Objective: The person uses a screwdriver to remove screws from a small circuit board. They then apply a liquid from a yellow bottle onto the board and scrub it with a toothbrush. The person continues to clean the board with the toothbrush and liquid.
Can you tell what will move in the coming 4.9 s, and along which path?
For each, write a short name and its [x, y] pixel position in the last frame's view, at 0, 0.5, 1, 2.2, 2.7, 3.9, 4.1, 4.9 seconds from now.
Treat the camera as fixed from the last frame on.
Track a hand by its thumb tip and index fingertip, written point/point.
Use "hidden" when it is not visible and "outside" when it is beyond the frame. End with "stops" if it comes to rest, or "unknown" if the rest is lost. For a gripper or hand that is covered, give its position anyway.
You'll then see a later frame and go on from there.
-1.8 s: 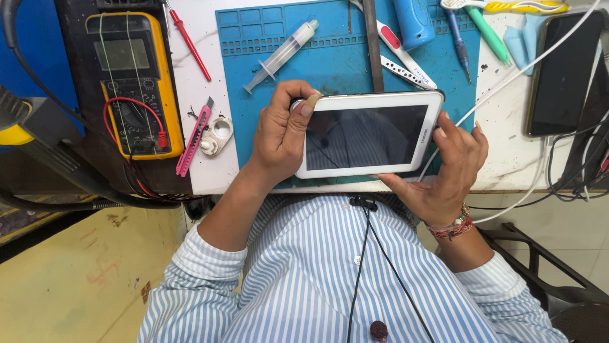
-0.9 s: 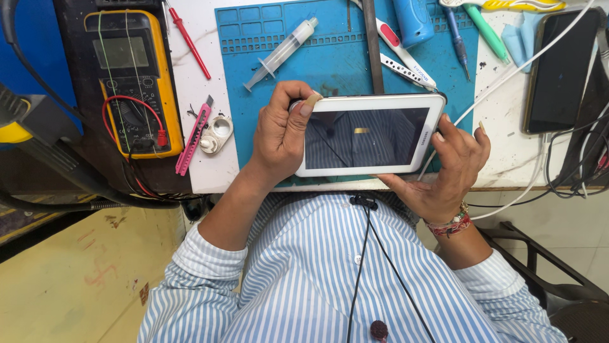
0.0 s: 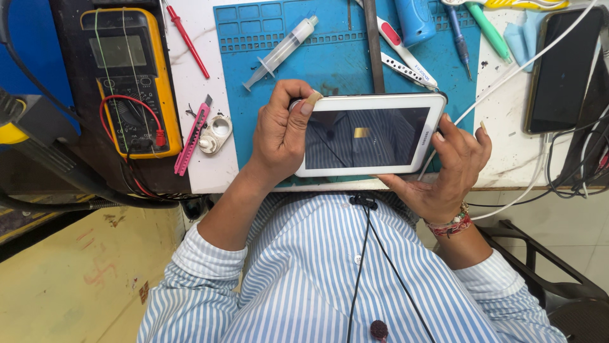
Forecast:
left hand: [308, 100]/[315, 99] [308, 99]/[315, 98] [309, 98]/[315, 99] [309, 98]/[315, 99] [309, 99]/[316, 99] [308, 99]/[314, 96] [308, 99]/[314, 96] [298, 109]/[307, 58]
right hand: [373, 177]/[436, 135] [375, 176]/[436, 135] [374, 175]/[436, 135] [373, 175]/[434, 133] [373, 175]/[435, 133] [374, 174]/[436, 131] [373, 175]/[435, 132] [381, 179]/[393, 121]

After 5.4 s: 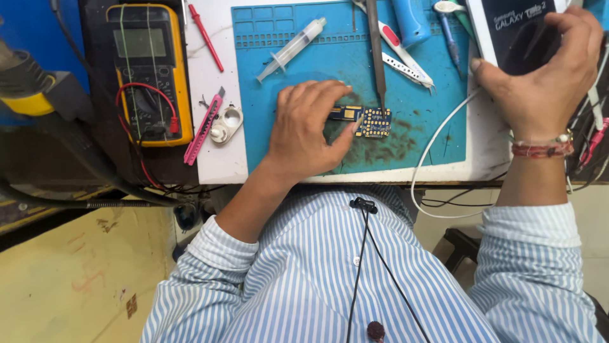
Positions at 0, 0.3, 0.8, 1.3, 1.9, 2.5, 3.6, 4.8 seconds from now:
white Samsung tablet: [521, 30] [511, 20] outside stops
metal tweezers: [402, 69] [402, 69] [414, 51] [410, 62] [440, 117] [433, 131] [411, 134] [387, 140]
left hand: [351, 128]/[346, 89] [363, 143]/[353, 93] [364, 141]/[350, 104] [370, 143]/[369, 93] [365, 144]/[358, 108] [367, 153]/[359, 109] [357, 149]/[350, 141] [344, 145]/[339, 119]
right hand: [495, 70]/[545, 37] [461, 53]/[500, 25] [408, 74]/[418, 56] [399, 78]/[410, 67] [414, 113]/[406, 107] [399, 123]/[397, 113] [413, 121]/[402, 125] [372, 139]/[376, 133]

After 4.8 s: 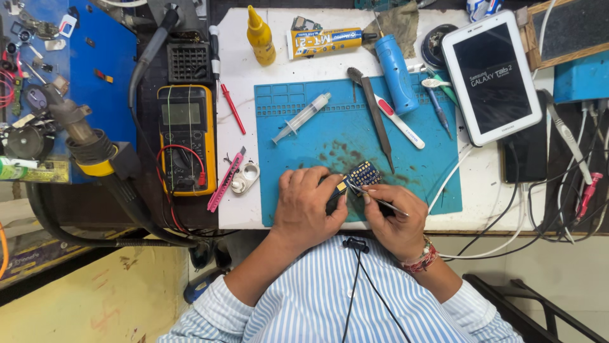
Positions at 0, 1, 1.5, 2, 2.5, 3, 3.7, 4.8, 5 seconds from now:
metal tweezers: [377, 199] [398, 194] [410, 176] [414, 170] [411, 172] [410, 172] [376, 195] [379, 199] [379, 199]
clear plastic syringe: [304, 116] [308, 115] [334, 157] [342, 163] [342, 161] [314, 127] [302, 119] stops
left hand: [344, 200]/[340, 179] [323, 147]/[309, 116] [331, 165]/[332, 145] [334, 172]/[337, 152] [334, 172]/[337, 151] [314, 147]/[303, 119] [337, 194]/[334, 178] stops
right hand: [369, 196]/[372, 192] [386, 193]/[390, 183] [400, 175]/[402, 164] [406, 169]/[406, 162] [402, 171]/[401, 165] [399, 172]/[399, 165] [367, 191]/[370, 188] [367, 196]/[372, 194] [366, 196]/[371, 194]

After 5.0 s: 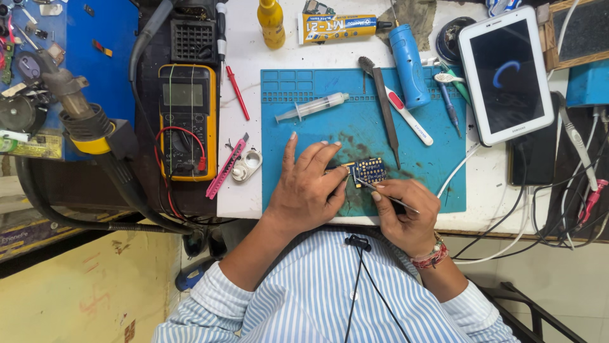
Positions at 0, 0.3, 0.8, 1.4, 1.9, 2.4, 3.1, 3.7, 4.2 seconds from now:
small blue circuit board: [364, 171] [364, 172] [365, 172] [365, 171] [364, 171] [361, 170] [342, 149] [353, 152] [352, 153]
metal tweezers: [389, 195] [391, 197] [388, 195] [388, 194] [387, 194] [413, 187] [415, 180] [401, 177] [397, 180]
left hand: [344, 185]/[342, 171] [344, 186]/[342, 172] [344, 185]/[343, 171] [345, 185]/[344, 171] [345, 186]/[343, 172] [344, 181]/[347, 158] [328, 176]/[350, 131] [347, 189]/[343, 147] [345, 183]/[342, 156]
right hand: [376, 191]/[382, 190] [376, 192]/[382, 191] [376, 190]/[381, 187] [374, 190]/[378, 187] [375, 189]/[378, 185] [402, 184]/[408, 174] [402, 178]/[407, 165] [388, 176]/[391, 164] [383, 176]/[386, 167]

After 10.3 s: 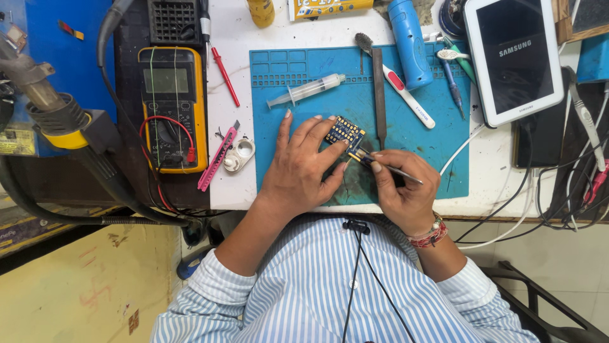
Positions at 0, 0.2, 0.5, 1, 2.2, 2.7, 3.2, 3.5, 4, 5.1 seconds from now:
metal tweezers: [392, 167] [392, 168] [394, 162] [394, 166] [396, 159] [397, 162] [397, 163] [397, 164] [396, 164] [415, 122]
left hand: [344, 167]/[343, 144] [344, 167]/[342, 144] [344, 166]/[343, 143] [343, 167]/[343, 144] [343, 166]/[342, 143] [343, 165]/[343, 143] [344, 166]/[343, 143] [344, 166]/[343, 143] [344, 166]/[343, 143] [336, 168]/[354, 123]
right hand: [376, 160]/[379, 156] [376, 160]/[380, 156] [377, 159]/[379, 155] [379, 158]/[381, 152] [381, 155]/[383, 148] [379, 157]/[382, 152] [379, 157]/[381, 152] [380, 157]/[381, 153] [379, 157]/[380, 153] [398, 157]/[420, 136]

